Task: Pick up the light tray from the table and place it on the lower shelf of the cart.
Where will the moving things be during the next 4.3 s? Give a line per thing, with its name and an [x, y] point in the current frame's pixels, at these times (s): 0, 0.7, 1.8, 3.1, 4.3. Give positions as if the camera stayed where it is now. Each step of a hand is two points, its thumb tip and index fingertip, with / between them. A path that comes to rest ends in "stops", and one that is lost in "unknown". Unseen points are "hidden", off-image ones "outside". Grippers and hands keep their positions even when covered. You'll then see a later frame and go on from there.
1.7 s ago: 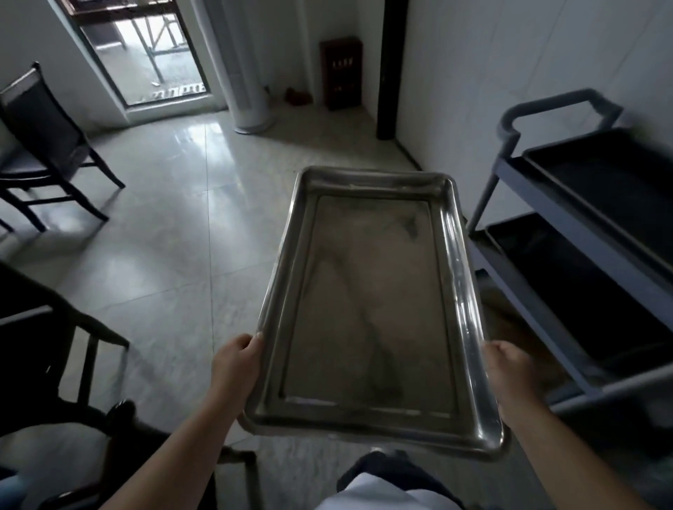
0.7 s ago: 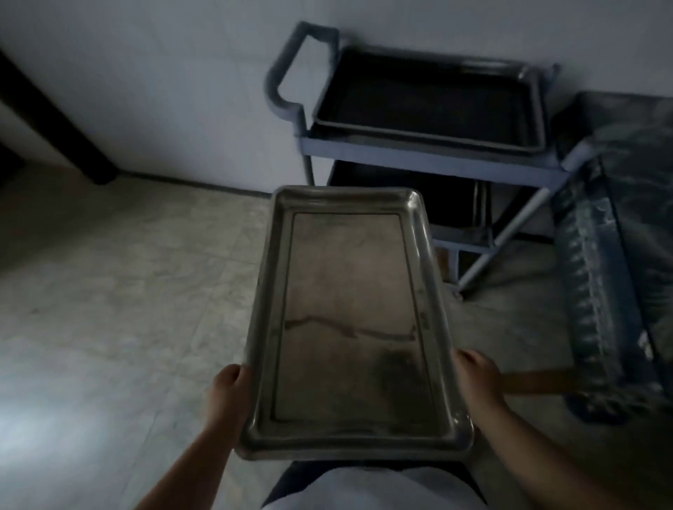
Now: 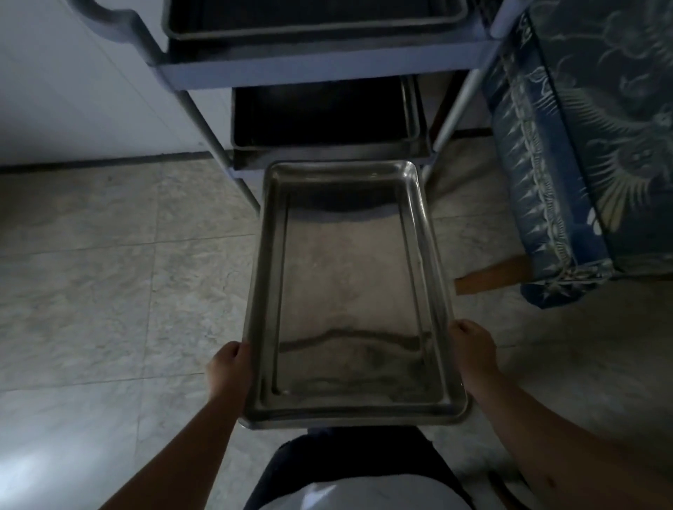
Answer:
shiny steel tray: [350, 289] [351, 252] [322, 215] [329, 201] [329, 185]
left hand: [244, 343]/[253, 358] [279, 297]/[282, 313] [283, 238]/[287, 245] [312, 217]/[315, 217] [326, 203]/[328, 204]
right hand: [453, 323]/[444, 336] [420, 275]/[418, 283] [374, 219]/[372, 224] [384, 211]/[381, 215] [383, 211]/[380, 215]

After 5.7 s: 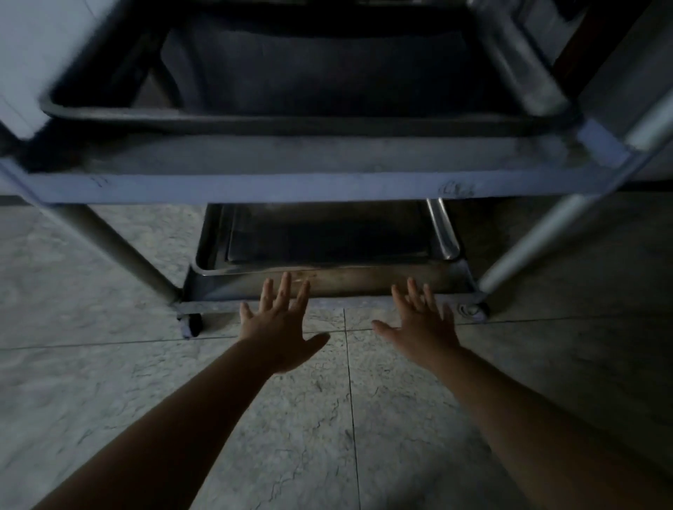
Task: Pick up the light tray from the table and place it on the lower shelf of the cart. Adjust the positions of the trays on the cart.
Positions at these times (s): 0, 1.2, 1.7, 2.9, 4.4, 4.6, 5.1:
dark metal tray: [310, 65] [310, 65] [310, 65] [310, 65] [310, 65] [310, 65] [326, 46]

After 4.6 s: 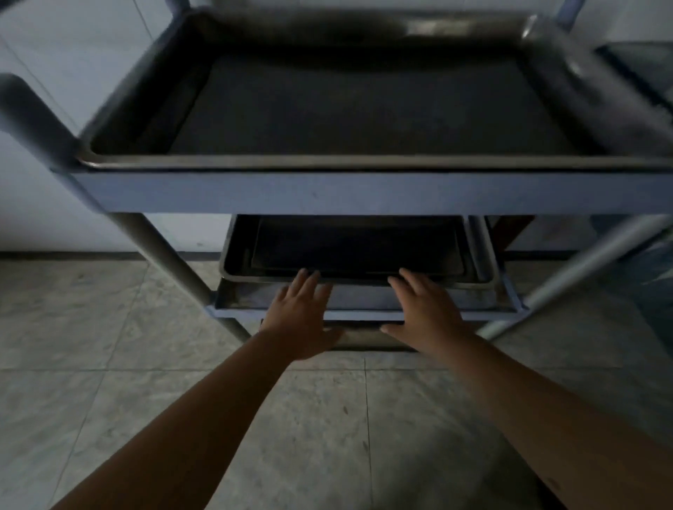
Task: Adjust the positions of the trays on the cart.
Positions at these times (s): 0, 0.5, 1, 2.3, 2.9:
shiny steel tray: [356, 325] [356, 325] [356, 325] [354, 302] [352, 307]
dark metal tray: [357, 245] [363, 244] [363, 253] [344, 228] [344, 228]
left hand: [344, 326]/[330, 275] [340, 318]/[321, 269] [332, 316]/[318, 299] [330, 355]/[318, 318] [321, 369]/[310, 340]
right hand: [379, 325]/[391, 273] [381, 323]/[394, 277] [388, 320]/[403, 302] [364, 357]/[374, 318] [365, 363]/[374, 337]

